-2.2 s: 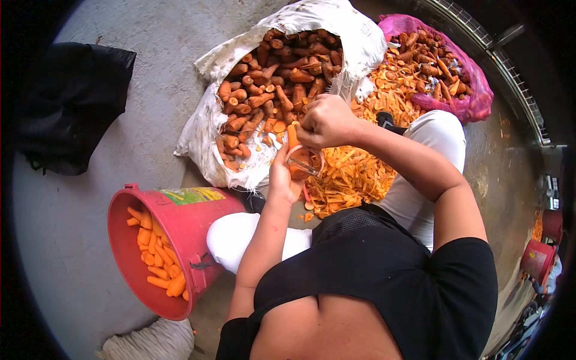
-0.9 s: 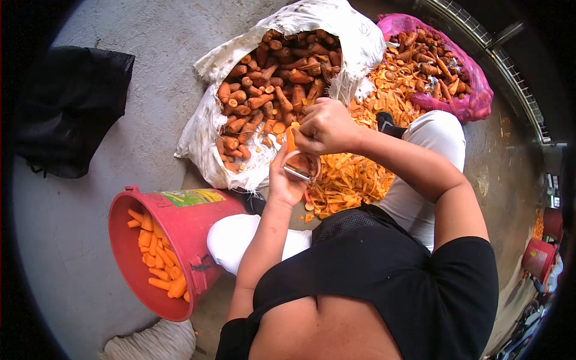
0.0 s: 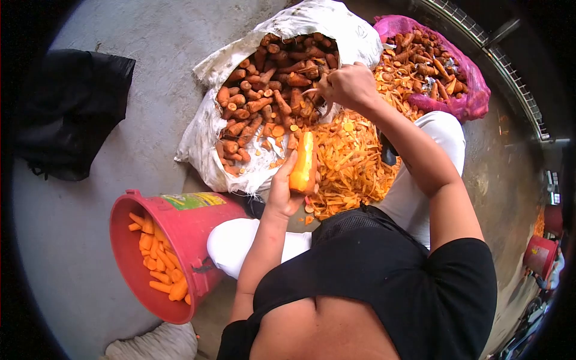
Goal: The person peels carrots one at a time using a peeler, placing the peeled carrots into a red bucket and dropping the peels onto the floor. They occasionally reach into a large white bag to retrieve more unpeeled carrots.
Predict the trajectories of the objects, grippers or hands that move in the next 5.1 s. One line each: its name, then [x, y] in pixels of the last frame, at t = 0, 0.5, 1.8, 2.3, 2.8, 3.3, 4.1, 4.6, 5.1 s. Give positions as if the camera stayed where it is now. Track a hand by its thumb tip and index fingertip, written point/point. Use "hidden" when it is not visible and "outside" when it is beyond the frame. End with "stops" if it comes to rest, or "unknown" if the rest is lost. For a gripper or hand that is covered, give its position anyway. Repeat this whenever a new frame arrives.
large peeled carrot: [303, 165] [296, 161] [294, 162] [298, 163] [297, 163] [303, 167] [299, 173] [297, 183] [290, 176]
pale pink Y-shaped peeler: [317, 98] [300, 162] [299, 165] [306, 115] [303, 168] [312, 105] [322, 106] [334, 100] [300, 192]
left hand: [292, 151]/[315, 150] [287, 152]/[298, 147] [285, 153]/[298, 148] [284, 148]/[308, 147] [284, 152]/[304, 152] [290, 151]/[314, 149] [284, 158]/[307, 162] [286, 170]/[307, 174] [276, 163]/[296, 162]
right hand: [320, 79]/[336, 90] [301, 133]/[317, 137] [298, 134]/[315, 138] [314, 94]/[324, 107] [304, 140]/[322, 143] [321, 86]/[330, 100] [328, 88]/[338, 102] [335, 85]/[350, 94] [299, 168]/[316, 167]

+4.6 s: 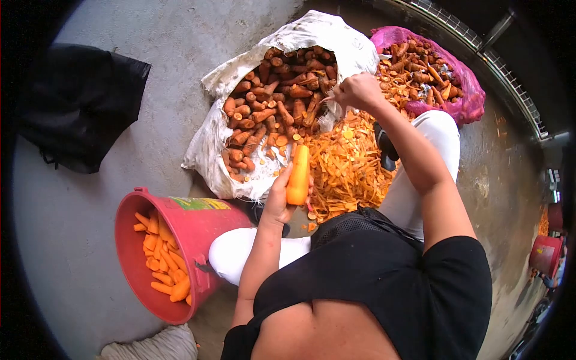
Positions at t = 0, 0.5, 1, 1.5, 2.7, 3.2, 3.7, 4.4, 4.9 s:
pale pink Y-shaped peeler: [331, 103] [300, 184] [311, 130] [297, 179] [336, 109] [300, 190] [302, 163] [304, 164] [302, 182]
left hand: [288, 164]/[307, 169] [279, 160]/[297, 159] [284, 163]/[305, 160] [281, 166]/[296, 162] [290, 174]/[307, 173] [282, 169]/[298, 163] [284, 174]/[300, 173] [277, 166]/[293, 161] [282, 168]/[297, 160]
right hand: [332, 90]/[345, 98] [299, 161]/[315, 160] [316, 108]/[325, 122] [298, 152]/[314, 155] [339, 94]/[351, 103] [299, 162]/[318, 165] [304, 139]/[322, 146] [307, 137]/[319, 145] [300, 154]/[319, 158]

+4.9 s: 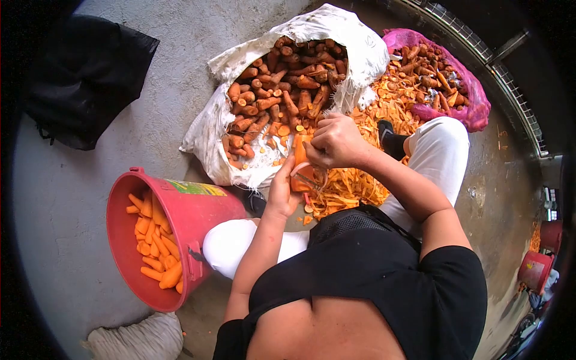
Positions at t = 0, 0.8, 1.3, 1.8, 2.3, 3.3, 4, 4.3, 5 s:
large peeled carrot: [301, 166] [273, 159] [264, 145] [263, 144] [261, 137] [272, 178] [278, 168] stops
pale pink Y-shaped peeler: [310, 173] [308, 188] [304, 189] [301, 189] [315, 141] [334, 140] [322, 165] [316, 167] [318, 164]
small red-handled knife: [306, 199] hidden hidden hidden [309, 144] [328, 145] [311, 163] [304, 164] [304, 161]
left hand: [289, 156]/[305, 150] [256, 142]/[268, 146] [239, 135]/[257, 132] [252, 135]/[252, 137] [238, 138]/[251, 138] [282, 185]/[286, 168] [282, 174]/[271, 166] [282, 179]/[273, 171] [276, 181]/[271, 171]
right hand: [311, 143]/[329, 150] [314, 188]/[318, 186] [306, 194]/[303, 193] [316, 192]/[311, 190] [313, 155]/[314, 140] [330, 154]/[329, 141] [315, 173]/[315, 173] [311, 173]/[315, 180] [315, 175]/[315, 174]

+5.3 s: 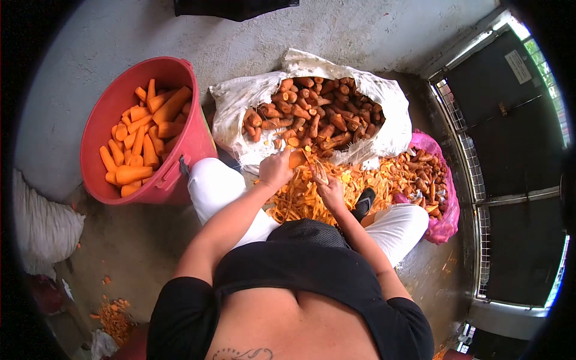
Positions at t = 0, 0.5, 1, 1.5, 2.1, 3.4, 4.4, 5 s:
large peeled carrot: [294, 159] [289, 156] [288, 156] [295, 165] [292, 165] [286, 159] [274, 151] [195, 92]
pale pink Y-shaped peeler: [320, 173] [316, 167] [314, 165] [322, 177] [320, 179] [327, 184] [326, 198] [329, 202]
small red-handled knife: [311, 166] [306, 160] [304, 158] [314, 170] [314, 171] [322, 180] hidden hidden
left hand: [285, 166]/[286, 155] [282, 162]/[283, 150] [285, 162]/[284, 150] [299, 177]/[297, 170] [298, 180]/[299, 175] [290, 164]/[291, 150] [269, 134]/[288, 139] [210, 93]/[193, 63]
right hand: [315, 176]/[318, 184] [313, 173]/[314, 177] [309, 167]/[314, 179] [318, 181]/[320, 183] [316, 183]/[320, 183] [324, 185]/[328, 197] [326, 198]/[335, 204] [328, 202]/[337, 206]

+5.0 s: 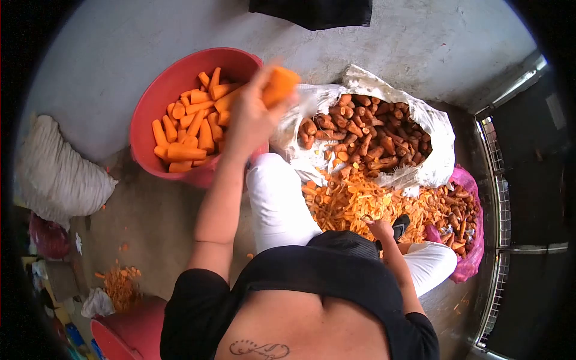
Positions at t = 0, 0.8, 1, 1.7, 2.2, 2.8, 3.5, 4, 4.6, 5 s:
large peeled carrot: [275, 90] [227, 145] stops
pale pink Y-shaped peeler: [368, 220] [369, 222] [370, 223] [360, 214] [373, 162] [363, 118] [386, 124] [402, 134] [385, 139] [385, 142]
small red-handled knife: hidden hidden hidden hidden [369, 159] [358, 120] [384, 136] [397, 130] [379, 129] [380, 133]
thick carrot with brownish skin: hidden hidden hidden hidden hidden hidden [362, 130] [358, 120] [360, 114] [362, 115]
left hand: [299, 95]/[285, 63] [363, 137]/[358, 124] [351, 155]/[347, 148] [353, 147]/[344, 146] [352, 160]/[351, 160] [346, 155]/[346, 149] [347, 133]/[342, 103] [351, 128]/[352, 113] [352, 121]/[353, 108] [346, 116]/[353, 108]
right hand: [367, 221]/[374, 226] [369, 229]/[368, 224] [372, 228]/[363, 217] [358, 219]/[365, 221] [369, 165]/[370, 169] [359, 122]/[362, 123] [382, 129]/[377, 130] [394, 130]/[391, 143] [379, 133]/[379, 152] [377, 141]/[379, 146]

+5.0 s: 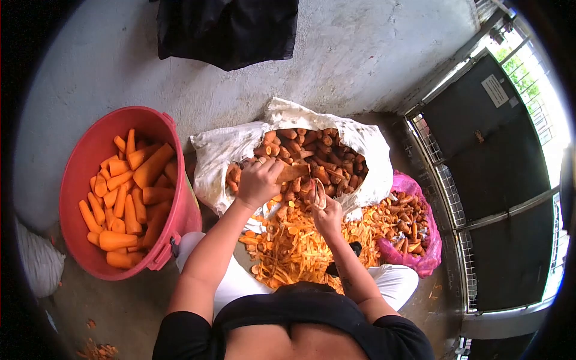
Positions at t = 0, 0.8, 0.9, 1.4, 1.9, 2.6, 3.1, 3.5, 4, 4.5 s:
pale pink Y-shaped peeler: [320, 194] [332, 241] [331, 242] [328, 240] [344, 212] [364, 174] [360, 192] [351, 206] [351, 213] [363, 197]
small red-handled knife: [312, 185] hidden hidden hidden [322, 246] stops
thick carrot with brownish skin: [290, 173] [268, 170] [263, 160] [265, 172] [282, 173] [339, 164] [330, 197] [330, 199] [339, 203] [344, 217]
left hand: [272, 177]/[278, 167] [283, 176]/[274, 174] [279, 166]/[274, 167] [254, 157]/[271, 161] [276, 154]/[288, 164] [337, 148]/[348, 157] [334, 180]/[341, 185] [330, 184]/[339, 189] [337, 186]/[346, 197] [346, 199]/[353, 211]
right hand: [310, 197]/[313, 199] [329, 243]/[330, 248] [330, 242]/[331, 249] [327, 241]/[331, 248] [330, 217]/[330, 216] [375, 170]/[368, 177] [369, 176]/[370, 187] [361, 186]/[368, 200] [362, 190]/[366, 201] [373, 179]/[376, 192]

